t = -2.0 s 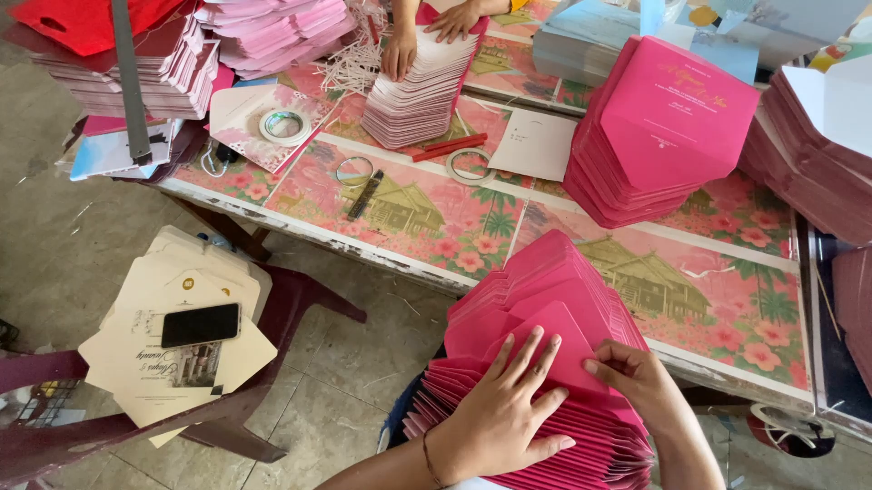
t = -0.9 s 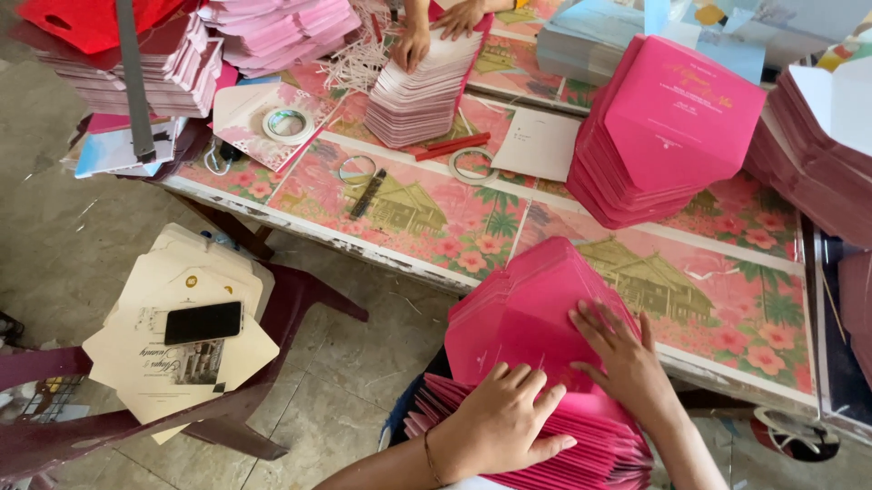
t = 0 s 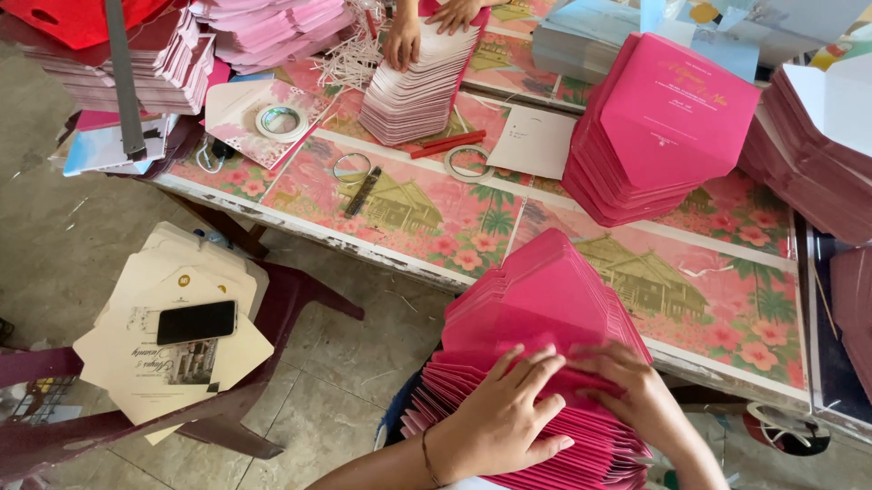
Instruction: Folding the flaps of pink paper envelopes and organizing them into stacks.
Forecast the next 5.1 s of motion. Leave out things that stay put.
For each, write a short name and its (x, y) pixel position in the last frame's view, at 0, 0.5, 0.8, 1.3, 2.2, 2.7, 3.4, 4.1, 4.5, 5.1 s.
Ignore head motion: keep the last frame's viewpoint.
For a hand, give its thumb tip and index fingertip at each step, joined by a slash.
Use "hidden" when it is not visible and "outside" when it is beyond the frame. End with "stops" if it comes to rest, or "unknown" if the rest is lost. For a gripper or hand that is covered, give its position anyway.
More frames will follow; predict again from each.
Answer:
pink paper envelope: (545, 357) (557, 356) (543, 348) (535, 340) (541, 357) (555, 349) (535, 337) (532, 335) (546, 355) (550, 354)
left hand: (571, 442)/(553, 405) (569, 441)/(551, 401) (572, 445)/(588, 381) (570, 442)/(582, 383) (571, 448)/(543, 404) (572, 446)/(542, 402) (576, 443)/(596, 380) (574, 452)/(563, 378) (573, 452)/(552, 392) (570, 447)/(548, 386)
right hand: (584, 391)/(568, 366) (577, 374)/(573, 361) (595, 323)/(603, 333) (572, 362)/(572, 298) (584, 394)/(573, 371) (576, 369)/(575, 364) (575, 350)/(581, 292) (569, 359)/(570, 310) (579, 380)/(568, 353) (604, 315)/(626, 344)

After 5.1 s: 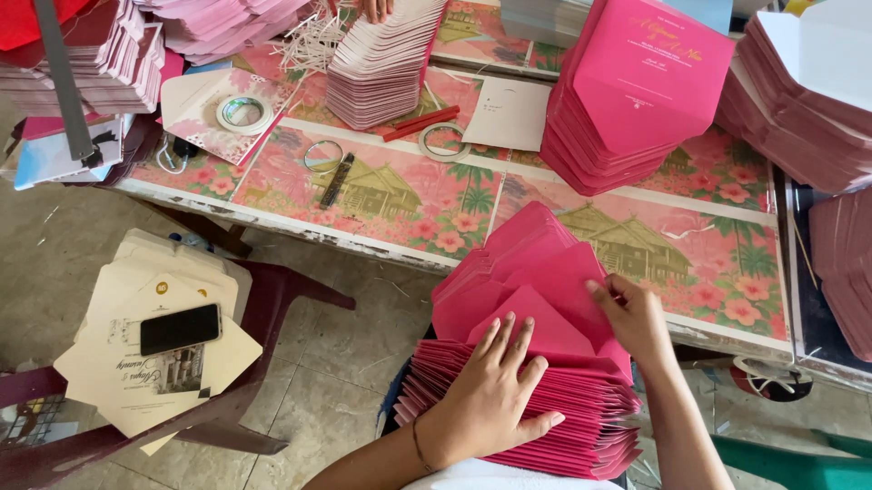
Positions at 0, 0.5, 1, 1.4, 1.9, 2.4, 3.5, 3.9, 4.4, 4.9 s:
pink paper envelope: (537, 329) (538, 319) (534, 322) (536, 313) (525, 317) (522, 310) (549, 319) (523, 314) (527, 307) (535, 326)
left hand: (562, 420)/(537, 361) (562, 416)/(542, 360) (561, 419)/(546, 371) (567, 419)/(546, 363) (565, 425)/(529, 381) (570, 425)/(540, 364) (577, 429)/(558, 356) (574, 428)/(541, 367) (573, 425)/(583, 352) (572, 426)/(538, 360)
right hand: (589, 285)/(612, 312) (574, 329)/(575, 339) (590, 297)/(586, 275) (570, 314)/(568, 295) (558, 326)/(552, 284) (567, 330)/(559, 282) (586, 324)/(601, 346) (561, 323)/(563, 267) (567, 317)/(564, 272) (579, 329)/(568, 323)

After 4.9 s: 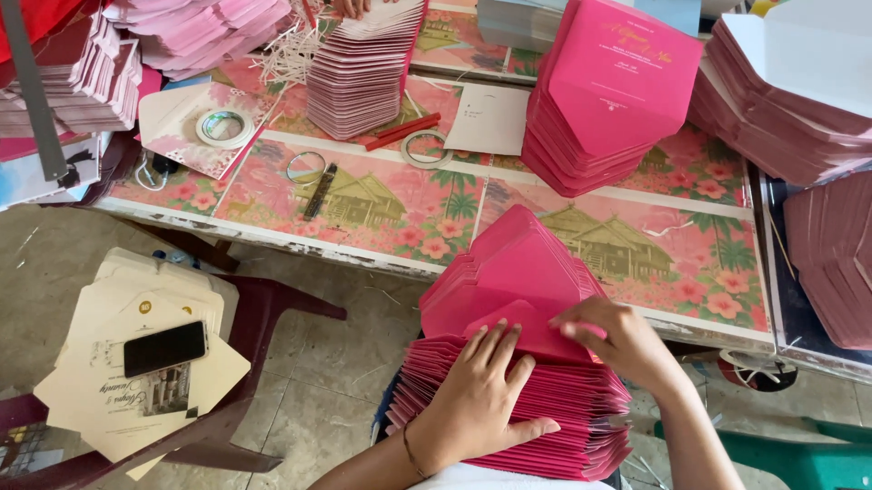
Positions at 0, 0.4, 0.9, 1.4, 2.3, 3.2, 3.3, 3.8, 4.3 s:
left hand: (559, 429)/(525, 363) (561, 427)/(524, 352) (555, 458)/(527, 394) (561, 446)/(551, 360) (566, 451)/(538, 377) (563, 437)/(529, 381) (559, 442)/(539, 367) (559, 439)/(529, 376) (561, 438)/(522, 379)
right hand: (565, 330)/(554, 325) (543, 334)/(548, 329) (563, 298)/(587, 322) (543, 314)/(541, 262) (551, 321)/(565, 333) (544, 330)/(568, 344) (544, 324)/(591, 341) (560, 326)/(546, 301) (566, 325)/(547, 291)

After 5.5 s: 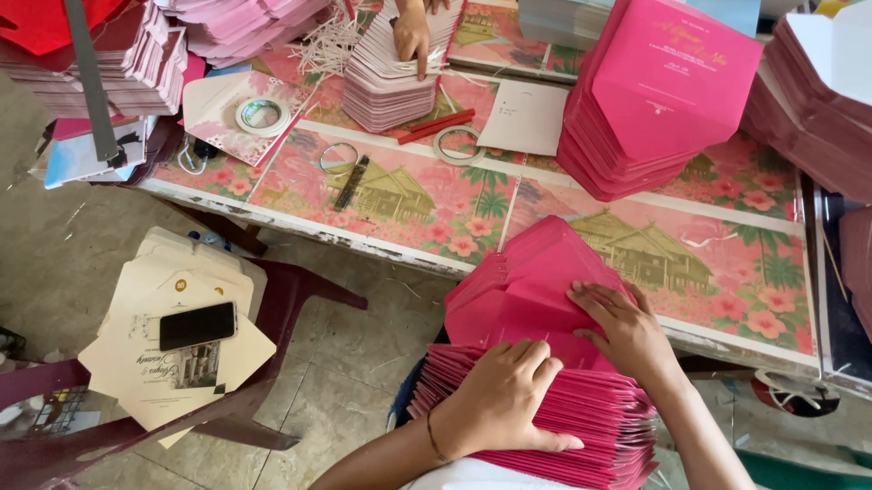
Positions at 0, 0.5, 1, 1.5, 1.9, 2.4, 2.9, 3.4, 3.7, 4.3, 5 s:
pink paper envelope: (534, 320) (535, 314) (557, 326) (549, 321) (553, 327) (547, 333) (543, 324) (555, 320) (558, 320) (545, 318) (554, 332)
left hand: (582, 450)/(556, 362) (583, 452)/(569, 347) (578, 451)/(555, 371) (581, 449)/(561, 362) (580, 447)/(551, 363) (579, 452)/(548, 374) (582, 449)/(548, 372) (576, 451)/(559, 364) (579, 449)/(556, 349) (581, 451)/(558, 362) (568, 466)/(573, 364)
right hand: (579, 334)/(571, 296) (573, 326)/(574, 276) (602, 324)/(590, 306) (592, 294)/(602, 311) (593, 322)/(602, 338) (590, 359)/(568, 339) (591, 325)/(579, 299) (577, 342)/(578, 347) (595, 290)/(615, 322) (584, 314)/(582, 294) (594, 322)/(589, 331)

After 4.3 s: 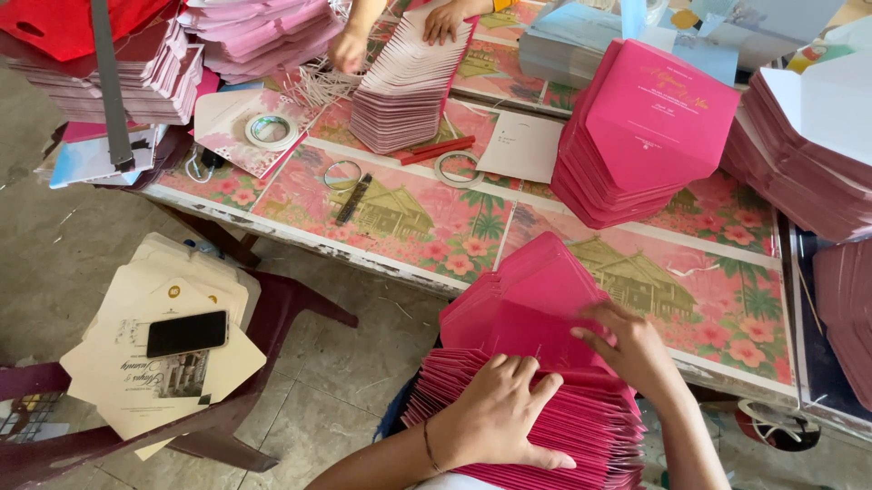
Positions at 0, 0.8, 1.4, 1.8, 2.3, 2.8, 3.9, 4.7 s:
pink paper envelope: (537, 338) (545, 351) (542, 342) (545, 346) (550, 360) (548, 352) (547, 344) (554, 348)
left hand: (571, 468)/(549, 380) (558, 482)/(564, 383) (563, 482)/(588, 366) (563, 481)/(560, 390) (565, 481)/(559, 387) (568, 479)/(555, 390) (567, 487)/(592, 369) (567, 478)/(584, 367)
right hand: (575, 335)/(573, 316) (584, 343)/(579, 353) (600, 302)/(599, 315) (582, 340)/(584, 357) (583, 379)/(565, 362) (575, 381)/(569, 366) (599, 316)/(595, 333) (587, 315)/(596, 337)

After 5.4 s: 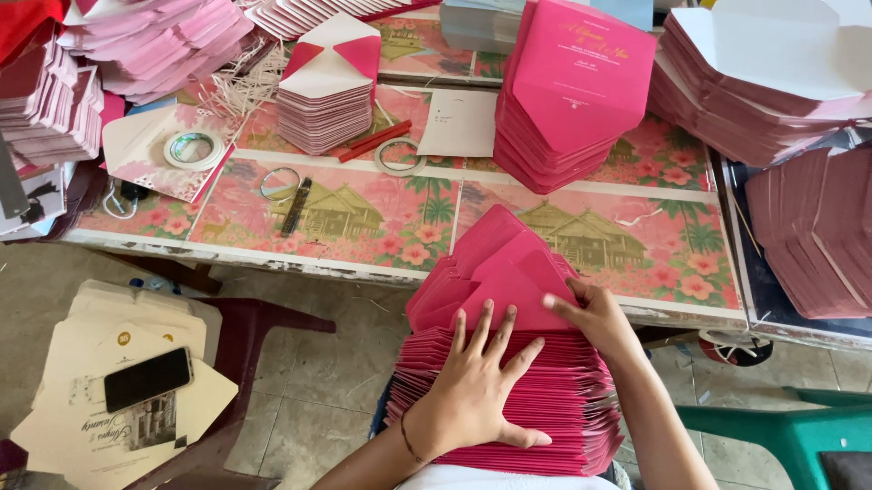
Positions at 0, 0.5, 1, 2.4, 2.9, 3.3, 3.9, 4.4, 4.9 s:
pink paper envelope: (518, 297) (522, 302) (505, 312) (522, 325) (521, 322) (521, 318) (505, 325) (490, 315) (494, 309)
left hand: (546, 445)/(544, 337) (557, 446)/(527, 367) (556, 451)/(554, 338) (560, 395)/(534, 362) (558, 394)/(531, 354) (554, 406)/(521, 370) (550, 402)/(513, 368) (552, 402)/(513, 369) (554, 406)/(521, 368)
right hand: (541, 297)/(552, 310) (543, 309)/(541, 273) (535, 297)/(531, 261) (588, 300)/(551, 298) (557, 317)/(560, 310) (544, 302)/(572, 324) (549, 287)/(552, 251) (538, 320)/(530, 276) (546, 316)/(531, 276)

